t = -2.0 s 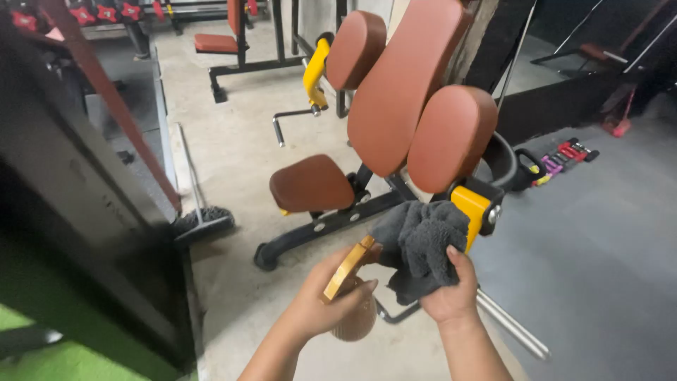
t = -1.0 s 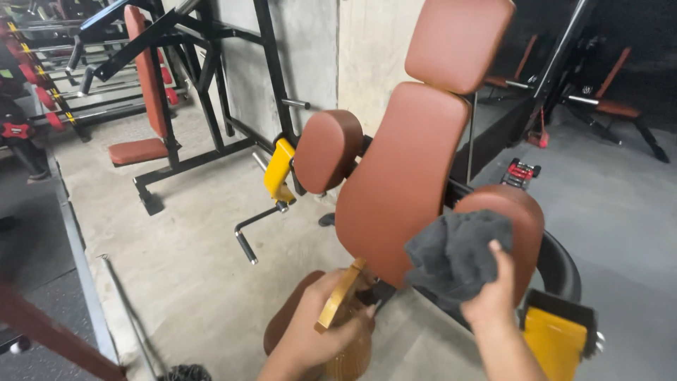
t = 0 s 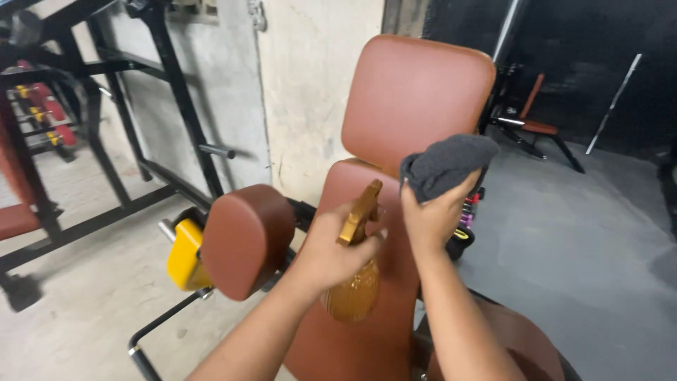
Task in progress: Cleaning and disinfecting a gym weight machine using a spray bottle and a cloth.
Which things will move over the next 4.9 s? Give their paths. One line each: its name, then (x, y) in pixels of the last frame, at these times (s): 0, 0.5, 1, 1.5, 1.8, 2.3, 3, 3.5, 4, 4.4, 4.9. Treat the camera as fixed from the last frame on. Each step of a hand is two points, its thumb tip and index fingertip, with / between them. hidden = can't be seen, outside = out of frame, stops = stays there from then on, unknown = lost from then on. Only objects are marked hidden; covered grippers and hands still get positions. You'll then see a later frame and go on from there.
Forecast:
amber spray bottle: (355, 259) (353, 249) (364, 222) (380, 174) (334, 175) (312, 189) (311, 183) (307, 177) (293, 172) (286, 181) (329, 187)
dark grey cloth: (444, 166) (448, 180) (452, 180) (449, 142) (436, 48) (416, 147) (354, 118) (366, 52) (343, 108) (384, 35) (466, 56)
left hand: (381, 235)/(376, 211) (375, 225)/(372, 207) (389, 196)/(389, 186) (387, 151)/(387, 135) (340, 153)/(341, 132) (318, 171)/(321, 152) (318, 164)/(319, 143) (317, 157)/(316, 137) (303, 151)/(300, 131) (294, 161)/(291, 136) (336, 171)/(336, 150)
right hand: (407, 181)/(481, 165) (413, 196)/(482, 179) (419, 192)/(482, 177) (408, 175)/(436, 124) (383, 100)/(406, 28) (395, 189)/(396, 134) (341, 163)/(328, 123) (345, 96)/(338, 46) (326, 136)/(341, 117) (369, 28)/(384, 24) (461, 65)/(474, 31)

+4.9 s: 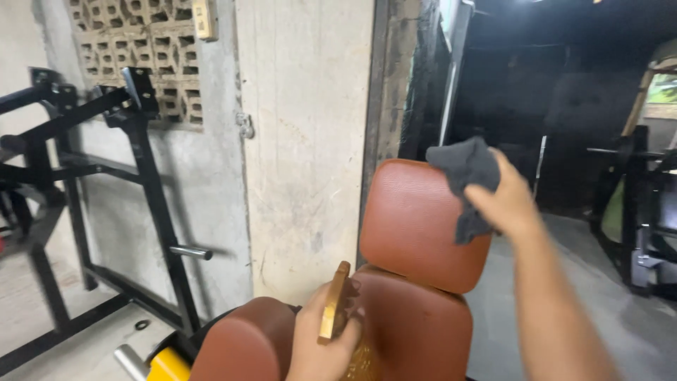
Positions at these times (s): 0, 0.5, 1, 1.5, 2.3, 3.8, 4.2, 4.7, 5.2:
amber spray bottle: (349, 337) (376, 321) (378, 323) outside outside outside outside outside outside
dark grey cloth: (470, 180) (430, 314) (445, 191) outside (305, 340) (421, 297) outside (431, 310) outside
left hand: (356, 314)/(353, 287) (381, 298)/(377, 277) (378, 301)/(374, 280) (349, 380)/(347, 348) outside/(268, 372) outside/(303, 368) outside/(306, 366) outside outside
right hand: (468, 189)/(472, 157) (422, 344)/(454, 298) (409, 232)/(421, 173) outside/(379, 380) (292, 355)/(287, 336) (392, 326)/(412, 279) outside (402, 333)/(422, 293) outside

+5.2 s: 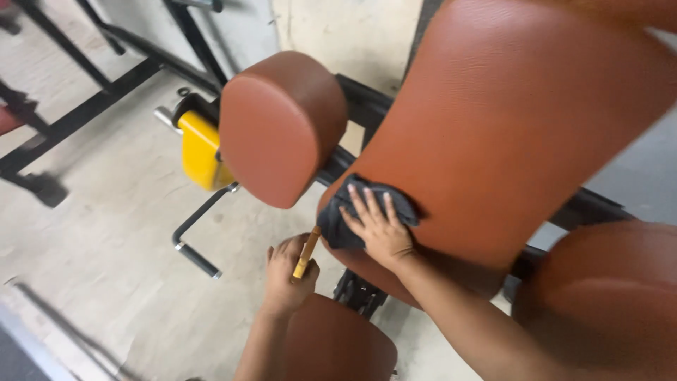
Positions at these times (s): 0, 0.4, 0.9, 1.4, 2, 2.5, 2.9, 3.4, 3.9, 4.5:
amber spray bottle: (303, 267) (295, 313) (324, 294) (357, 289) (395, 292) (368, 301) (307, 316) (300, 330) (332, 317) (356, 310)
dark grey cloth: (360, 213) (327, 251) (399, 278) (476, 187) (474, 264) (440, 300) (327, 230) (341, 267) (431, 319) (445, 244)
left hand: (309, 265)/(311, 237) (303, 309)/(299, 272) (332, 296)/(335, 267) (367, 291)/(370, 263) (404, 294)/(409, 267) (378, 303)/(375, 272) (315, 311)/(305, 285) (306, 328)/(301, 298) (342, 319)/(340, 285) (367, 313)/(369, 280)
right hand: (364, 229)/(343, 204) (325, 264)/(317, 251) (416, 270)/(401, 255) (437, 225)/(453, 170) (463, 283)/(469, 255) (440, 318)/(421, 296) (331, 255)/(314, 230) (339, 283)/(331, 265) (435, 324)/(417, 307) (435, 275)/(452, 237)

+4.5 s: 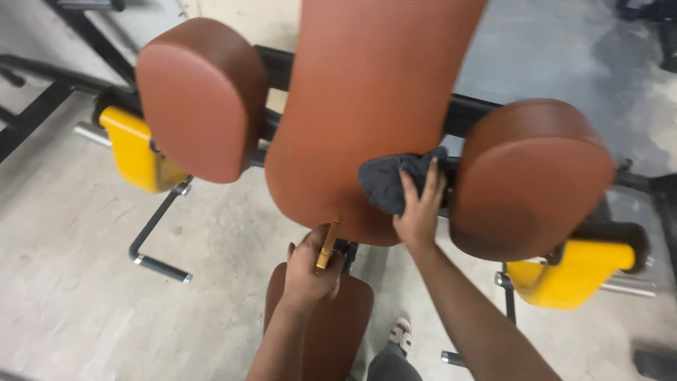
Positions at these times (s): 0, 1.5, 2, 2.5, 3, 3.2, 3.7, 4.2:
amber spray bottle: (327, 257) (485, 259) (483, 265) (524, 253) (524, 260) (506, 268) (496, 286) (466, 301)
dark grey cloth: (398, 181) (529, 154) (526, 154) (601, 170) (597, 159) (517, 157) (543, 233) (475, 188)
left hand: (338, 257)/(333, 227) (488, 232)/(462, 205) (489, 245)/(465, 211) (533, 235)/(514, 201) (533, 243)/(514, 209) (514, 250)/(493, 225) (502, 268)/(486, 243) (474, 282)/(456, 253)
right hand: (396, 212)/(402, 172) (517, 190)/(493, 154) (504, 187)/(500, 153) (581, 189)/(592, 169) (536, 191)/(578, 150) (509, 190)/(487, 160) (549, 245)/(524, 237) (469, 213)/(455, 188)

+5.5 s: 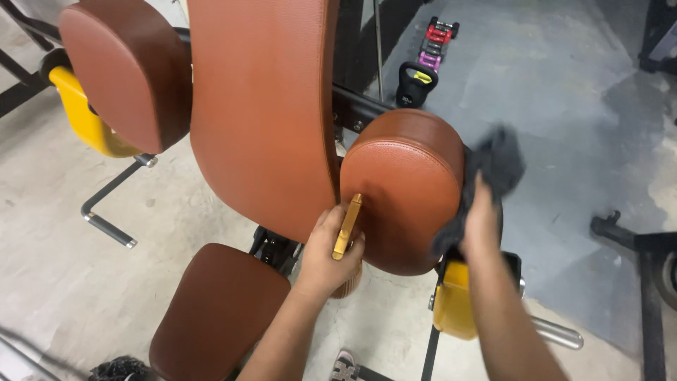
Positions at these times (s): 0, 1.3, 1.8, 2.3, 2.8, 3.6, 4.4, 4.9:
amber spray bottle: (345, 247) (231, 263) (164, 230) (100, 129) (104, 112) (67, 114) (50, 139) (31, 146)
dark grey cloth: (487, 182) (343, 227) (286, 257) (226, 59) (190, 74) (57, 21) (121, 77) (83, 49)
left hand: (360, 237)/(353, 205) (246, 250)/(224, 216) (175, 220)/(155, 186) (113, 122)/(105, 99) (112, 89)/(108, 78) (63, 86)/(39, 62) (59, 122)/(10, 75) (41, 132)/outside
right hand: (481, 176)/(466, 173) (314, 195)/(300, 190) (297, 264)/(298, 251) (214, 84)/(216, 61) (177, 93)/(186, 75) (65, 45)/outside (130, 107)/(113, 53) (80, 70)/(69, 47)

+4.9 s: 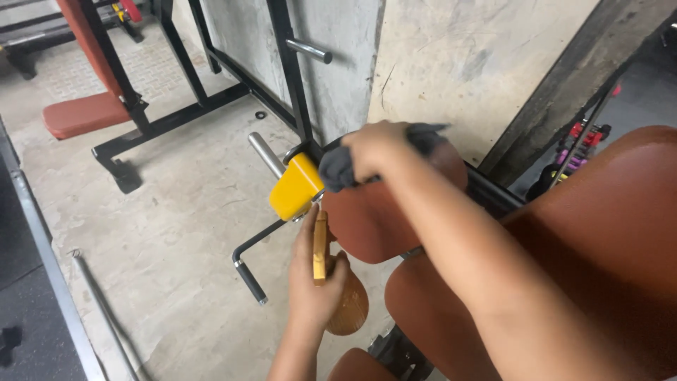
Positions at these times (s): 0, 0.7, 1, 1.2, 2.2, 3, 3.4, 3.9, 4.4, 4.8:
amber spray bottle: (334, 275) (320, 283) (329, 292) (326, 298) (353, 293) (331, 311) (378, 265) (377, 257) (313, 359) (288, 366)
dark grey cloth: (365, 159) (363, 238) (427, 188) (385, 192) (423, 207) (374, 110) (481, 184) (450, 251) (417, 247) (406, 141)
left hand: (341, 257)/(314, 206) (325, 265)/(301, 220) (336, 273)/(315, 227) (332, 281)/(311, 237) (361, 282)/(347, 235) (339, 296)/(321, 244) (384, 259)/(378, 200) (388, 246)/(374, 194) (324, 344)/(316, 310) (300, 350)/(291, 318)
right hand: (358, 179)/(347, 151) (368, 254)/(350, 239) (405, 225)/(401, 180) (372, 212)/(358, 185) (415, 234)/(426, 189) (374, 128)/(389, 129) (461, 191)/(464, 178) (455, 239)/(423, 219) (428, 233)/(407, 218) (398, 174)/(429, 134)

